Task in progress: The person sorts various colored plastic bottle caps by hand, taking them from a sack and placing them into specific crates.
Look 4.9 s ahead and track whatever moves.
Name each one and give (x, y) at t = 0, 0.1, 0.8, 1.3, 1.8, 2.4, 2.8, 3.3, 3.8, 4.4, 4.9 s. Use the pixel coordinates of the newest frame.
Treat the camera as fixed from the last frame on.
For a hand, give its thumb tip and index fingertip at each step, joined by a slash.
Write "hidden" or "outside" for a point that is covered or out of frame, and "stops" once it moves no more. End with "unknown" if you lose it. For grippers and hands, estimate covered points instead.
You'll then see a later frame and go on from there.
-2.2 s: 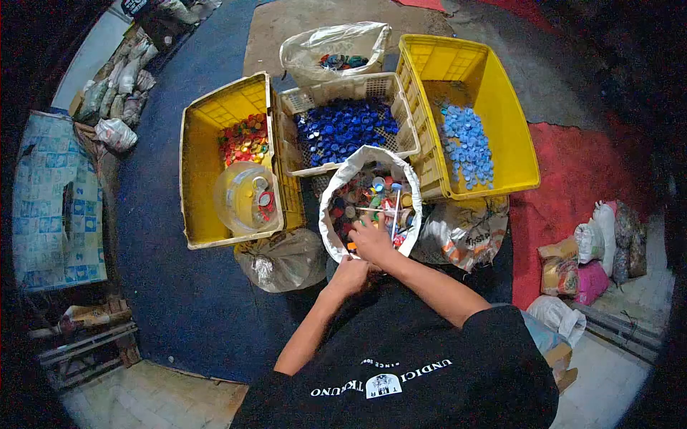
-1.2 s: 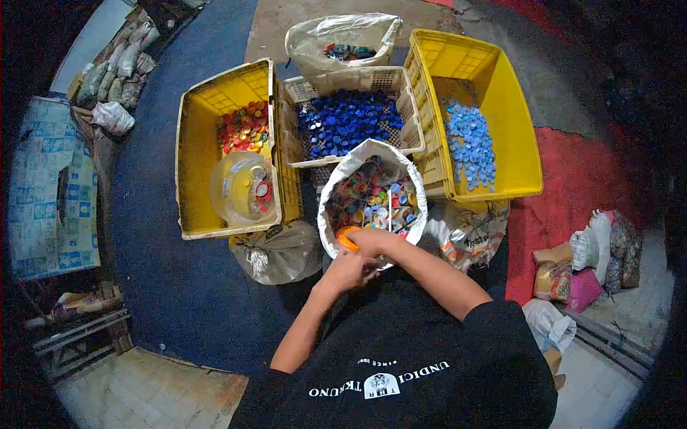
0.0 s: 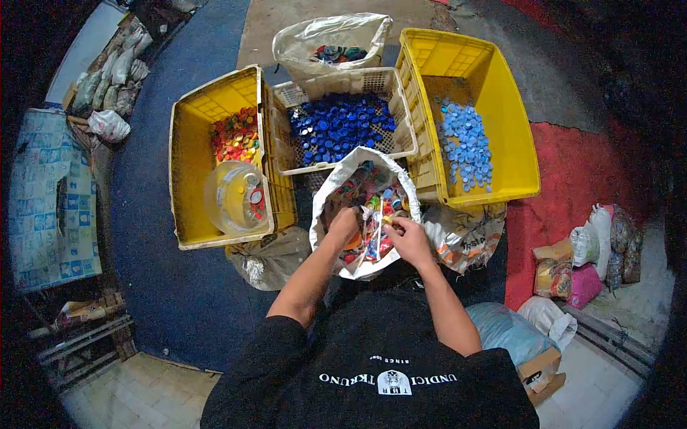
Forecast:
gold bottle caps: (388, 220) (388, 215) (393, 219) (358, 235) (336, 236) (330, 241) (251, 201) hidden hidden hidden hidden
left hand: (360, 221)/(360, 216) (354, 223)/(350, 221) (365, 205)/(358, 207) (347, 221)/(363, 223) (323, 222)/(338, 222) (320, 220)/(337, 218) (240, 190)/(248, 183) (321, 212)/(325, 206) (362, 266)/(361, 257) (347, 223)/(341, 228) (359, 232)/(352, 218)
right hand: (387, 227)/(390, 220) (389, 223)/(390, 219) (395, 225)/(393, 226) (366, 249)/(370, 241) (401, 199)/(402, 201) (343, 249)/(338, 233) (323, 235)/(323, 222) (378, 198)/(380, 188) (371, 223)/(371, 217) (379, 241)/(391, 242) (383, 229)/(389, 226)

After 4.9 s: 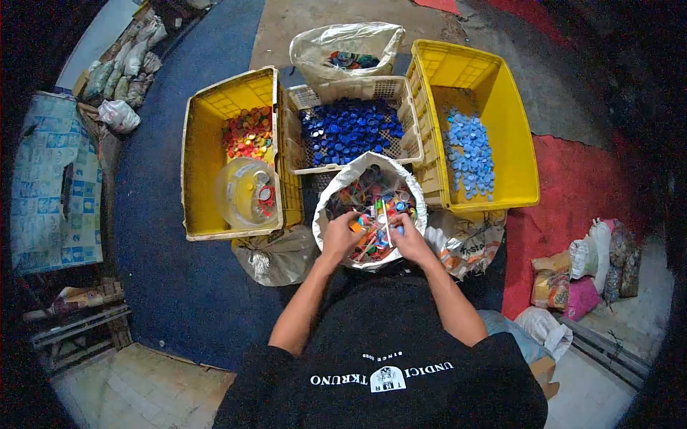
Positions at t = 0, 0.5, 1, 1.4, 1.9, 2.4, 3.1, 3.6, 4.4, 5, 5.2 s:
light blue bottle caps: (398, 230) (395, 237) (393, 244) (393, 244) (393, 245) (403, 236) (377, 232) (364, 236) (349, 234) (373, 228) (399, 231)
left hand: (365, 231)/(359, 216) (352, 239)/(350, 221) (354, 214)/(353, 214) (354, 212)/(357, 212) (345, 222)/(346, 218) (361, 218)/(357, 213) (359, 206)/(379, 211) (357, 217)/(373, 218) (338, 216)/(357, 214) (362, 210)/(379, 210) (391, 214)/(405, 217)
right hand: (388, 228)/(394, 226) (384, 243)/(389, 228) (391, 249)/(393, 238) (393, 247)/(394, 239) (388, 249)/(391, 239) (391, 237)/(393, 229) (383, 228)/(384, 226) (378, 235)/(380, 217) (402, 207)/(402, 198) (393, 228)/(389, 216) (409, 242)/(408, 227)

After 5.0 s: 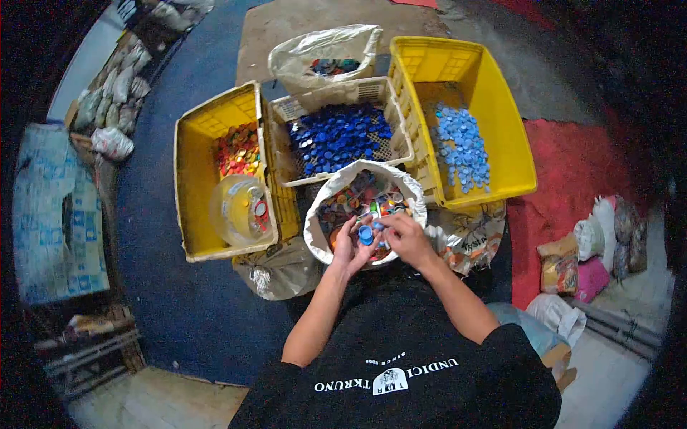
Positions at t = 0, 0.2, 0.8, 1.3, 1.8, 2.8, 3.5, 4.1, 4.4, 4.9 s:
light blue bottle caps: (366, 234) (393, 235) hidden hidden hidden hidden hidden hidden hidden hidden
dark blue bottle caps: hidden hidden hidden hidden hidden hidden (359, 192) (391, 237) (385, 239) (361, 260)
left hand: (353, 217)/(371, 215) (384, 218)/(398, 219) (402, 199)/(404, 192) (363, 287)/(365, 273) (367, 283)/(364, 277) (363, 199)/(354, 194) (352, 217)/(349, 209) (371, 180)/(365, 181) (364, 242)/(350, 244) (360, 268)/(358, 253)
right hand: (386, 233)/(380, 221) (403, 245)/(400, 230) (455, 241)/(458, 234) (379, 224)/(377, 217) (355, 204)/(356, 202) (373, 253)/(373, 244) (363, 189)/(365, 188) (396, 237)/(400, 233) (388, 235)/(392, 231) (365, 257)/(366, 252)

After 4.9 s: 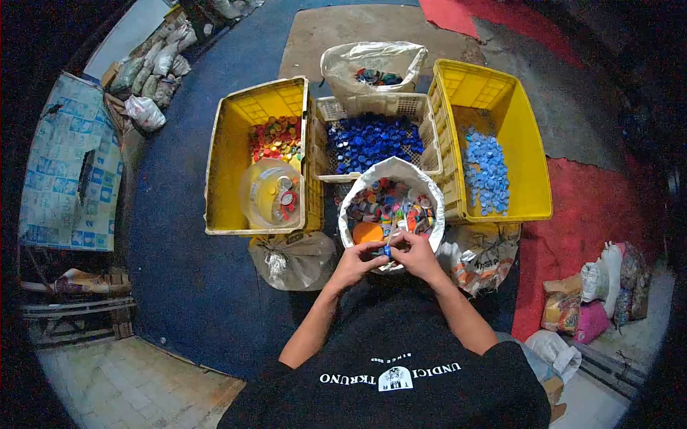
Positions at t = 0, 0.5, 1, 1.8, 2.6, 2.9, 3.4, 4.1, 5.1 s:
dark blue bottle caps: (386, 251) (336, 254) (329, 269) (405, 231) (381, 240) (379, 240) (377, 239) (373, 239) (345, 248)
left hand: (386, 257)/(384, 245) (338, 261)/(335, 249) (332, 274)/(326, 263) (396, 220)/(406, 222) (379, 224)/(392, 218) (403, 236)/(402, 230) (392, 223)/(391, 219) (375, 219)/(377, 211) (332, 231)/(347, 228)
right hand: (391, 249)/(392, 245) (370, 232)/(369, 230) (370, 219)/(369, 217) (423, 237)/(419, 228) (418, 231)/(410, 218) (413, 236)/(410, 222) (427, 231)/(424, 222) (417, 235)/(417, 224) (368, 211)/(368, 206)

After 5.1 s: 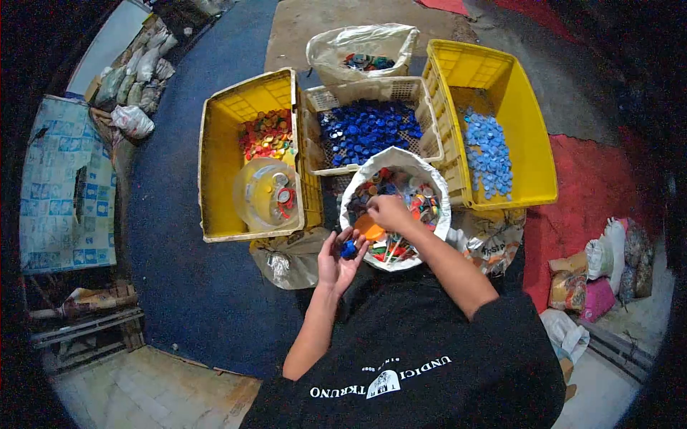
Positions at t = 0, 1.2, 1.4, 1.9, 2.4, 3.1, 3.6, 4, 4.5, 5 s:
large orange lid: (369, 227) (369, 227) (369, 227) (369, 227) (369, 227) (369, 227) (361, 229) (384, 210) (402, 181) (403, 181)
dark blue bottle caps: (349, 250) hidden hidden hidden (382, 215) hidden hidden hidden hidden hidden
blue bottle cap: hidden (400, 217) (408, 229) (410, 232) (406, 217) hidden hidden hidden hidden hidden
left hand: (333, 234)/(349, 229) (399, 224)/(396, 221) (410, 236)/(403, 224) (412, 246)/(410, 226) (356, 197)/(382, 200) (352, 229)/(344, 227) (355, 249)/(336, 227) (349, 250)/(339, 234) (372, 238)/(376, 225) (369, 238)/(367, 237)
right hand: (370, 208)/(369, 201) (402, 229)/(406, 218) (419, 232)/(415, 229) (418, 231)/(411, 226) (410, 207)/(401, 211) (408, 218)/(410, 209) (367, 241)/(371, 226) (393, 216)/(399, 215) (406, 197)/(408, 188) (406, 233)/(405, 227)

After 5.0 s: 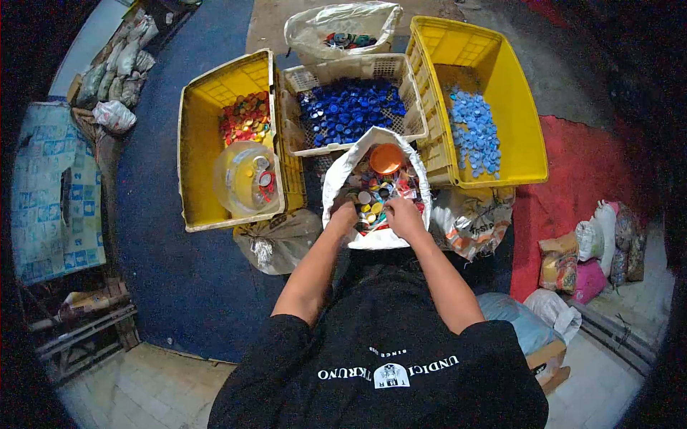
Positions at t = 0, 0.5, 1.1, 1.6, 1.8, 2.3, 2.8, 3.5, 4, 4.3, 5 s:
yellow bottle caps: hidden hidden (389, 198) (411, 205) (399, 211) (341, 222) (360, 231) (230, 118) hidden hidden hidden
white plastic stick: (372, 226) (372, 226) (372, 226) (372, 226) (372, 226) (372, 226) (372, 226) (372, 226) (384, 214) (370, 232) (392, 229)
left hand: (353, 219)/(351, 218) (353, 212)/(354, 206) (370, 224)/(364, 218) (364, 210)/(368, 204) (351, 200)/(368, 204) (328, 203)/(348, 201) (342, 209)/(367, 208) (206, 149)/(226, 137) (383, 247)/(368, 214) (375, 267)/(377, 266) (386, 261)/(380, 247)
right hand: (390, 213)/(388, 207) (379, 213)/(383, 202) (384, 206)/(390, 194) (402, 215)/(414, 201) (389, 222)/(399, 196) (388, 203)/(386, 198) (373, 231)/(372, 220) (369, 210)/(368, 200) (406, 202)/(406, 193) (386, 223)/(381, 219) (396, 210)/(398, 211)

